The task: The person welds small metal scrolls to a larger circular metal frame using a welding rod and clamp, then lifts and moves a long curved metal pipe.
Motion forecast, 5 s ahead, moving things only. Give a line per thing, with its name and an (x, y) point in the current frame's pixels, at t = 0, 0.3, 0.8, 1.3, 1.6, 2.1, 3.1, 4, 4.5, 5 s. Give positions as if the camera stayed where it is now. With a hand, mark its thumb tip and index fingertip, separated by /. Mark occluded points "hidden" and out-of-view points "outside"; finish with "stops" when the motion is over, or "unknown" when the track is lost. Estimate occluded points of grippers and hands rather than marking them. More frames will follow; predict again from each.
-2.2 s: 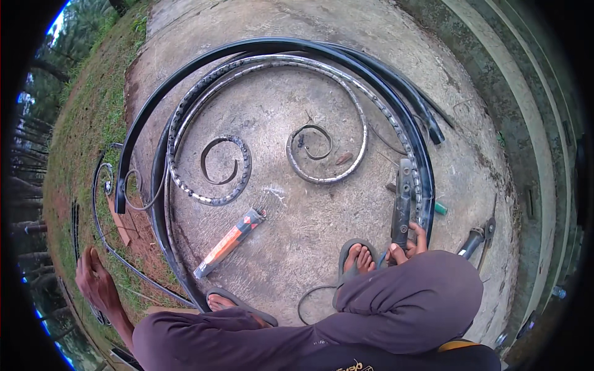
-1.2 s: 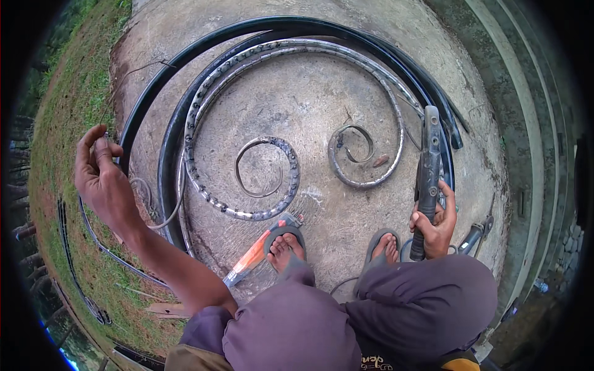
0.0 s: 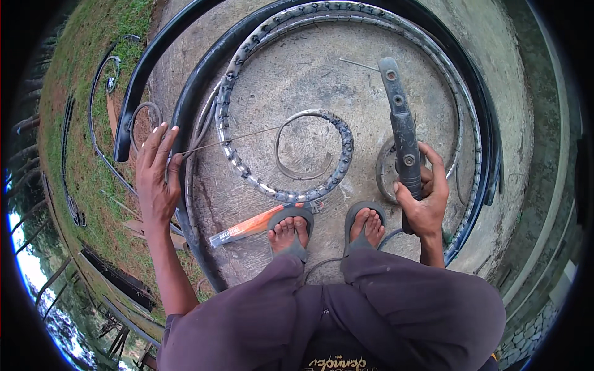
black welding electrode holder: (402, 130) (399, 132) (394, 122) (350, 113) (332, 112) (353, 79) (354, 66) (359, 72) (349, 67) (350, 67)
thin bent metal rod: (232, 139) (237, 136) (165, 88) (178, 90) (169, 116) (199, 57) hidden (236, 39) (233, 39) (228, 39)
left hand: (176, 155)/(172, 128) (177, 165)/(181, 147) (117, 178)/(110, 151) (139, 181)/(133, 157) (141, 206)/(132, 185) (158, 145)/(153, 119) unknown
right hand: (399, 187)/(419, 145) (396, 187)/(416, 145) (397, 179)/(415, 135) (372, 163)/(382, 120) (356, 165)/(361, 123) (368, 133)/(380, 88) (368, 115)/(380, 73) (363, 125)/(376, 84) (360, 119)/(377, 74) (363, 120)/(377, 72)

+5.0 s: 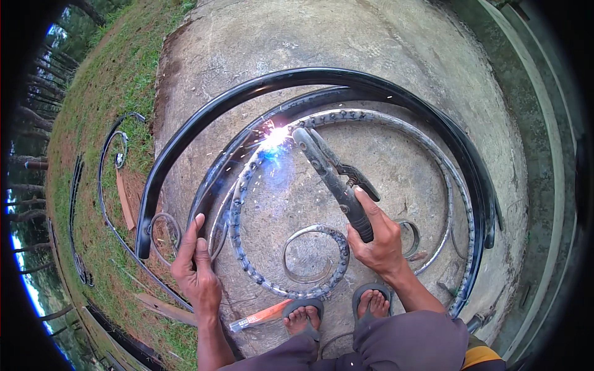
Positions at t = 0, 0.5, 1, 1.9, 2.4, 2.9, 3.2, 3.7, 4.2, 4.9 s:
black welding electrode holder: (338, 183) (464, 287) (475, 311) (465, 291) (463, 290) stops
thin bent metal rod: (230, 169) (366, 193) (450, 221) (473, 258) (452, 263) (447, 260) stops
left hand: (196, 241)/(192, 219) (290, 255)/(307, 225) (410, 268)/(417, 244) (463, 280)/(469, 266) (422, 281)/(446, 270) (417, 279)/(439, 270) (418, 278)/(437, 269) stops
right hand: (354, 226)/(361, 187) (440, 322)/(471, 303) (451, 337)/(474, 325) (448, 317)/(465, 303) (447, 317)/(467, 303) (450, 310)/(469, 297) stops

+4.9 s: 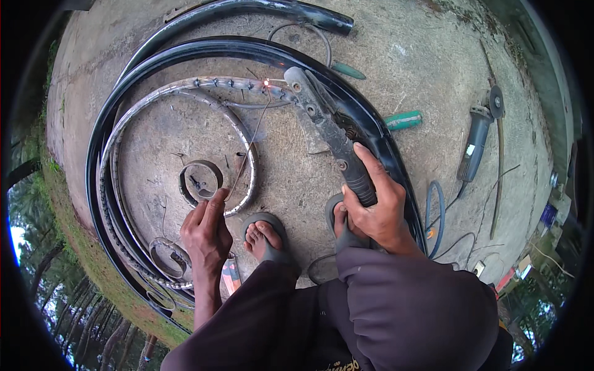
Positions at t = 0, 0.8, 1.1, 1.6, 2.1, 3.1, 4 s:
black welding electrode holder: (335, 134) (334, 133) (329, 136) (334, 136) (330, 137) (433, 111) hidden
thin bent metal rod: (252, 141) (251, 139) (250, 140) (246, 145) (240, 144) hidden hidden
left hand: (220, 208)/(224, 189) (216, 209)/(220, 189) (214, 207)/(217, 188) (211, 207)/(214, 189) (201, 209)/(204, 190) (180, 199)/(179, 186) unknown
right hand: (350, 185)/(360, 145) (349, 188)/(361, 145) (346, 186)/(355, 144) (348, 187)/(360, 145) (348, 185)/(356, 147) (431, 128)/(433, 109) unknown

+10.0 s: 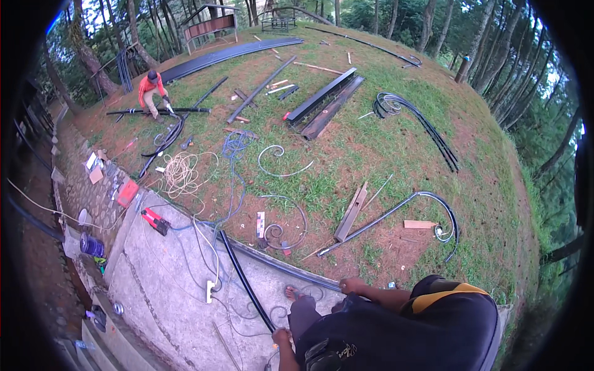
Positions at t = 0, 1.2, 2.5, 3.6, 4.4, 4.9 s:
left hand: (284, 329)/(285, 329) (238, 338)/(235, 337) (356, 293)/(356, 291) (402, 286)/(400, 286) (376, 294)/(375, 294) (343, 317)/(343, 318)
right hand: (341, 292)/(340, 287) (296, 252)/(290, 251) (368, 233)/(363, 230) (367, 246)/(364, 247) (360, 240)/(357, 240) (337, 231)/(334, 231)

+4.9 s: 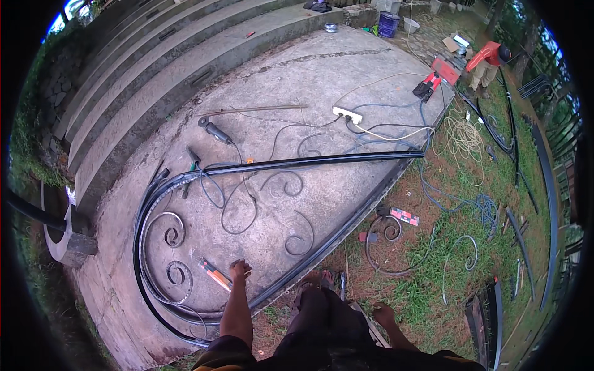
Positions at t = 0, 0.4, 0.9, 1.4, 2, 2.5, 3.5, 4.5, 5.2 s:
long curved black pipe with scroll: (237, 168) (237, 168) (237, 168) (237, 168) (235, 181) (219, 185) (234, 212) (262, 359) (287, 370)
blue welding cable: (215, 197) (212, 204) (248, 116) (254, 130) stops
left hand: (243, 260)/(242, 260) (214, 204)/(207, 203) (250, 94)/(248, 97) (277, 291)/(272, 289) (340, 326)/(338, 327) (347, 297)/(345, 299) (272, 196)/(269, 199) (300, 322)/(293, 325) (281, 364)/(284, 361)
right hand: (371, 312)/(373, 307) (371, 347)/(374, 344) (367, 335)/(370, 334) (381, 286)/(385, 281) (339, 173)/(337, 161) (361, 191)/(359, 181) (373, 227)/(372, 213) (383, 239)/(380, 231) (364, 276)/(357, 274)

